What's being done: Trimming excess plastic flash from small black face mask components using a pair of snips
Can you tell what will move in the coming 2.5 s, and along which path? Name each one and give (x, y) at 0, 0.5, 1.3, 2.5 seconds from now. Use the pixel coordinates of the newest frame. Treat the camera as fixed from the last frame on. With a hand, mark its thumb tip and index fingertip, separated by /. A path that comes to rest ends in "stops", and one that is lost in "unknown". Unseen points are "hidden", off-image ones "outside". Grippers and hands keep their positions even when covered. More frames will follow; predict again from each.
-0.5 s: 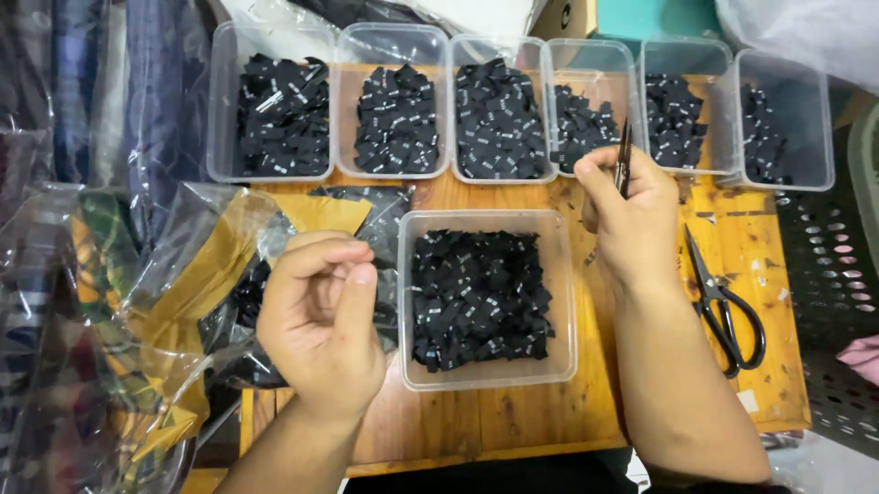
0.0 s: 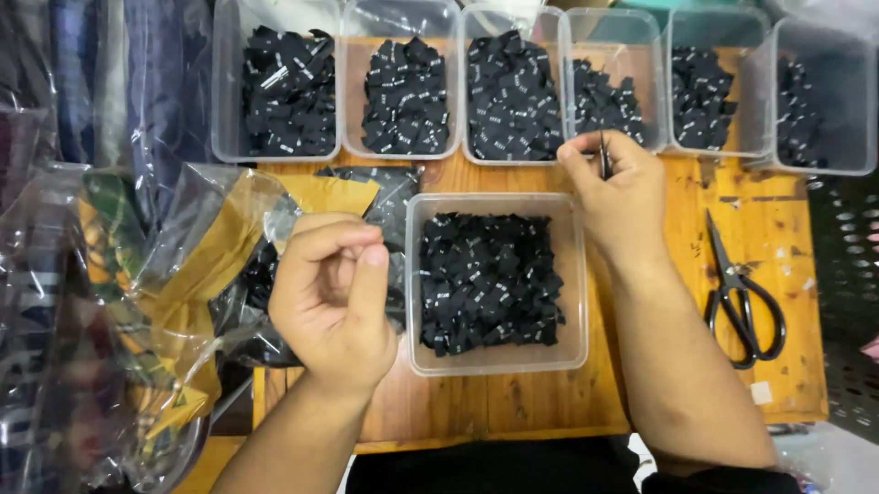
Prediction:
small metal snips: (604, 159) (607, 175) (498, 243) (552, 261)
left hand: (374, 244)/(373, 241) (423, 237)/(433, 226) (376, 228)/(380, 224) (461, 283)/(462, 266)
right hand: (566, 150)/(568, 158) (568, 165)/(559, 150) (497, 254)/(495, 238) (505, 275)/(498, 267)

